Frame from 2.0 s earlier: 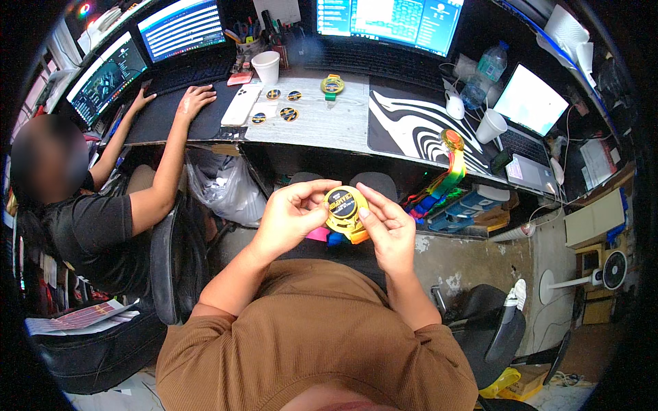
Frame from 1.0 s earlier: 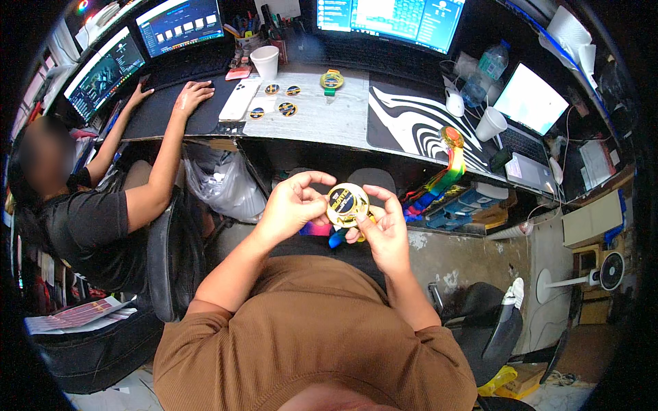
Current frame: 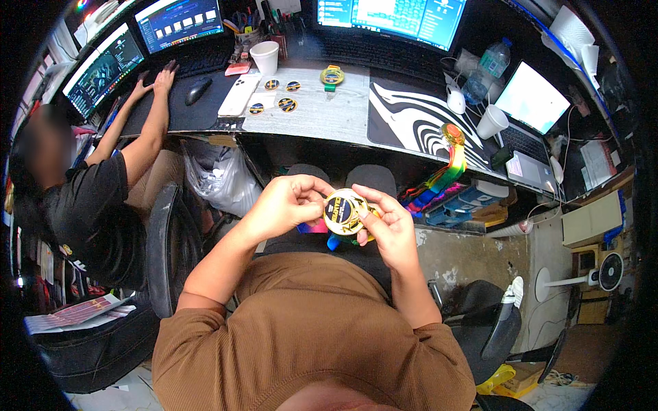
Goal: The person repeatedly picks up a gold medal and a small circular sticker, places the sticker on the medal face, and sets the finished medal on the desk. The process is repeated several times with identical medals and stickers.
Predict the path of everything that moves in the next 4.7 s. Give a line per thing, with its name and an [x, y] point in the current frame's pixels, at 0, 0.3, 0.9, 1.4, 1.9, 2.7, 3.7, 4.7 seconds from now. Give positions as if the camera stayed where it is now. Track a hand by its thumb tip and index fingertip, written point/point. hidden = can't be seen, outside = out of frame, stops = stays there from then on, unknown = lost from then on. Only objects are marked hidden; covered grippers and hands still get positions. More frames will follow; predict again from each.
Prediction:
gold medal with rainbow ribbon: [345, 212] [345, 210] [342, 213] [341, 211] [338, 207] stops
left hand: [322, 208]/[333, 193] [325, 215]/[343, 186] [325, 205]/[337, 199] [325, 196]/[335, 193] [328, 192]/[334, 192] [328, 193]/[337, 188] [330, 209]/[333, 173] [320, 206]/[329, 185]

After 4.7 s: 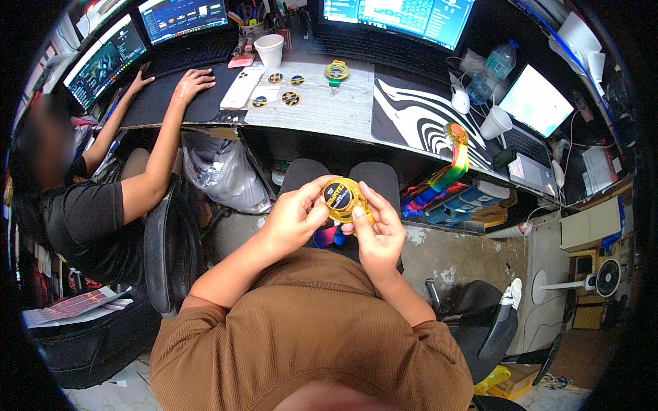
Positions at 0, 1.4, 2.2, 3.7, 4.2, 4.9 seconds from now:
gold medal with rainbow ribbon: [343, 199] [341, 201] [340, 202] [318, 186] [193, 169] [249, 174]
left hand: [322, 202]/[331, 181] [322, 205]/[334, 188] [337, 211]/[338, 192] [308, 176]/[313, 180] [183, 163]/[192, 165] [234, 163]/[243, 167]
right hand: [356, 211]/[363, 184] [356, 207]/[357, 182] [354, 211]/[358, 184] [342, 216]/[341, 188] [425, 211]/[415, 200] [352, 219]/[346, 229]

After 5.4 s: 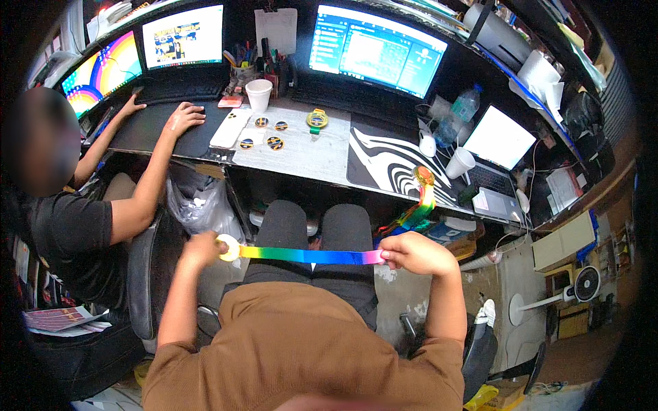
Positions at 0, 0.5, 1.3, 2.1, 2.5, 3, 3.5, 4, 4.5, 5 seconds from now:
gold medal with rainbow ribbon: [227, 248] [251, 258] hidden hidden hidden [320, 265] [313, 247] [326, 268] [322, 250] [327, 246]
left hand: [227, 250]/[218, 243] [360, 255]/[362, 256] [320, 259]/[319, 257] [322, 242]/[324, 235] [320, 235]/[324, 241] [361, 196]/[373, 166] [380, 198]/[381, 164] [377, 215]/[381, 166] [367, 195]/[374, 170] [333, 160]/[341, 124]
right hand: [383, 253]/[388, 257] [385, 253]/[377, 247] [364, 274]/[359, 263] [367, 238]/[362, 228] [381, 203]/[375, 195] [351, 216]/[349, 211] [338, 233]/[337, 227] [337, 239]/[336, 233] [337, 248]/[333, 242] [340, 235]/[345, 228]

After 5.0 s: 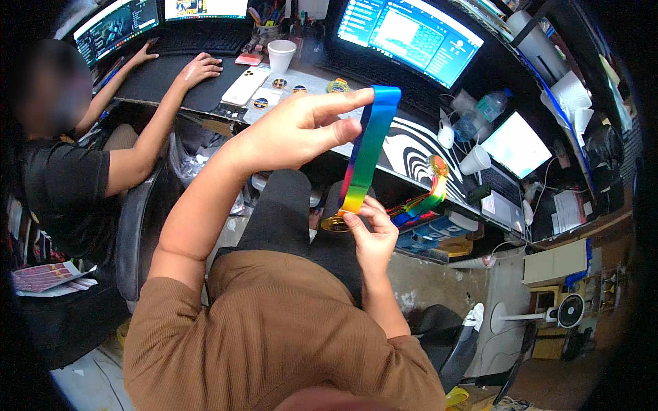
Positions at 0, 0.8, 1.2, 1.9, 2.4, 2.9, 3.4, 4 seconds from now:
gold medal with rainbow ribbon: [336, 223] [356, 245] [360, 199] [351, 172] [364, 98] [357, 94] stops
left hand: [363, 132]/[374, 95] [330, 184]/[363, 201] [356, 202]/[362, 164] [339, 189]/[349, 160] [358, 140]/[359, 124] [365, 130]/[360, 114] stops
right hand: [348, 212]/[355, 206] [393, 217]/[393, 224] [373, 201]/[386, 181] [357, 177]/[373, 163] [367, 104]/[374, 100] [361, 103]/[367, 99] [361, 99]/[363, 100] [361, 97]/[363, 99]

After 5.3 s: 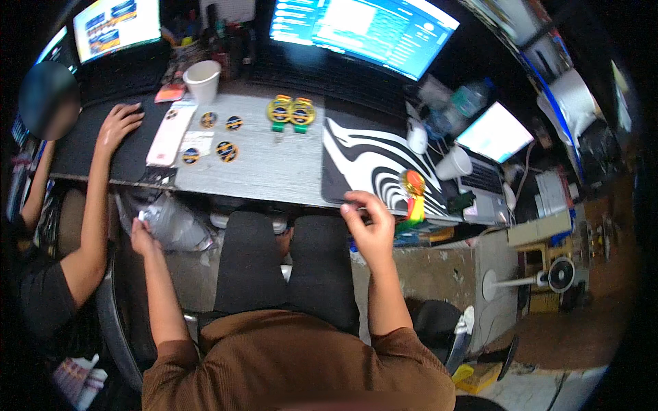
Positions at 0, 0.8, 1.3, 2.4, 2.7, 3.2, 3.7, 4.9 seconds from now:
gold medal with rainbow ribbon: [413, 183] [387, 190] [251, 257] [222, 196] [230, 201] [236, 208] [240, 206] [257, 224]
round dark champion sticker: [226, 151] [226, 151] [226, 151] [259, 195] [270, 202] [274, 208] [275, 215] [269, 214]
left hand: [138, 217]/[140, 214] [216, 218]/[247, 237] [232, 241]/[260, 222] [242, 192]/[229, 168] [259, 207]/[239, 180] [266, 210]/[252, 189] [263, 222]/[251, 187] [266, 211]/[269, 201]
right hand: [348, 210]/[352, 197] [391, 197]/[399, 194] [251, 129]/[253, 120] [264, 187]/[259, 164] [273, 199]/[275, 171] [278, 205]/[276, 183] [281, 206]/[282, 193] [276, 206]/[280, 184]

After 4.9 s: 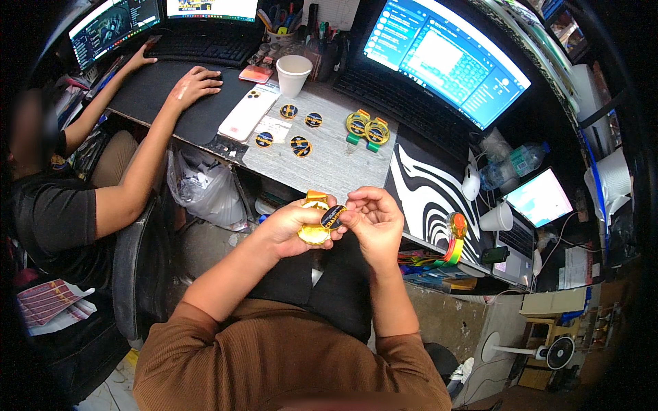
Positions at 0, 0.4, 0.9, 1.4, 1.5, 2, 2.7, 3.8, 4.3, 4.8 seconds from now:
gold medal with rainbow ribbon: [315, 222] [312, 211] [311, 212] [325, 224] [326, 228] [326, 234] stops
round dark champion sticker: [332, 216] [346, 205] [340, 201] [332, 240] [330, 246] [326, 250] hidden [325, 249] stops
left hand: [328, 212]/[333, 204] [332, 203]/[330, 192] [334, 202]/[326, 184] [316, 186]/[355, 201] [318, 188]/[358, 204] [319, 191]/[364, 209] [320, 191]/[363, 209] [327, 202]/[361, 209] stops
right hand: [342, 211]/[351, 192] [350, 201]/[354, 195] [354, 214]/[355, 203] [347, 250]/[340, 243] [342, 255]/[336, 249] [339, 260]/[333, 256] unknown

